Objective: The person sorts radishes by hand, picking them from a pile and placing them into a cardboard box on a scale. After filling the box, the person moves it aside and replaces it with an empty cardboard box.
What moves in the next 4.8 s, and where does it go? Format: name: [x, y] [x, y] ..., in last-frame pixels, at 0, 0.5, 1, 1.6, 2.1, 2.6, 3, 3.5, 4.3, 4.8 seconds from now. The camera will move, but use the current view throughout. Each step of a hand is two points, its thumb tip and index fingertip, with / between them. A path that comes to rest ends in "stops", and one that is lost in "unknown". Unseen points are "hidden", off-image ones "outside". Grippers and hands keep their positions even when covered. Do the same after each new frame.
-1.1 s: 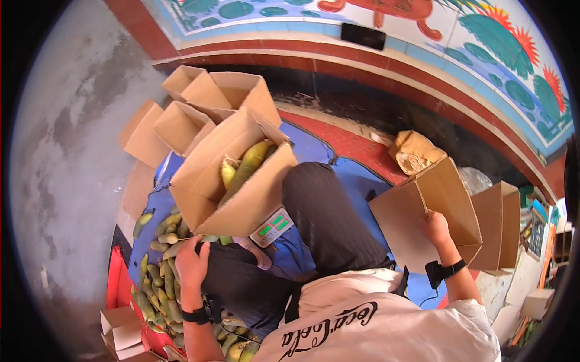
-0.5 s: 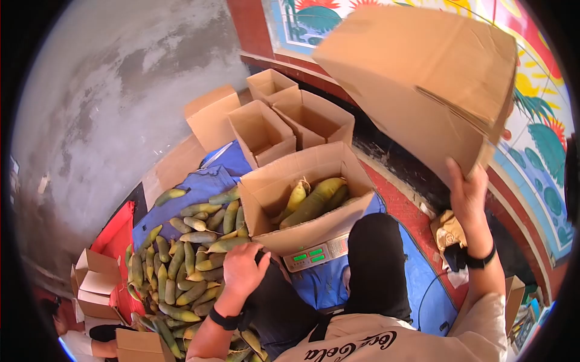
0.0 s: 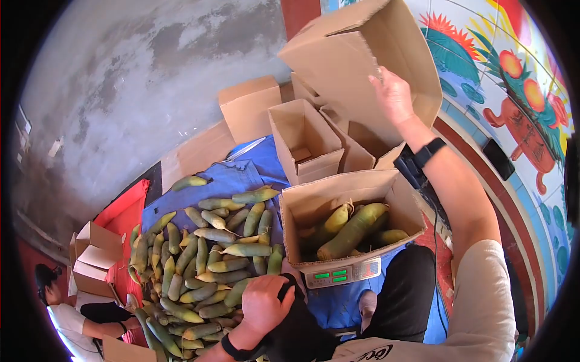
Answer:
empty cardboard box: [362, 72] [336, 107] [338, 134] stops
empty cardboard box: [508, 346] [508, 346] [508, 346] [490, 356] [485, 357] [486, 337] [533, 255] [382, 24] [338, 70] [351, 72]
left hand: [290, 289]/[285, 283] [291, 285]/[286, 279] [300, 287]/[294, 282] [295, 281]/[290, 276] [303, 277]/[296, 272] [305, 286]/[298, 282] [296, 293]/[290, 288] [284, 294]/[279, 288] [281, 289]/[277, 284] [288, 291]/[284, 286]
right hand: [372, 77]/[373, 67] [341, 144]/[333, 133] [398, 166]/[394, 156] [488, 359]/[494, 355] outside [478, 355]/[480, 352] [520, 310]/[521, 307] [411, 79]/[406, 71] [356, 120]/[362, 106] unknown

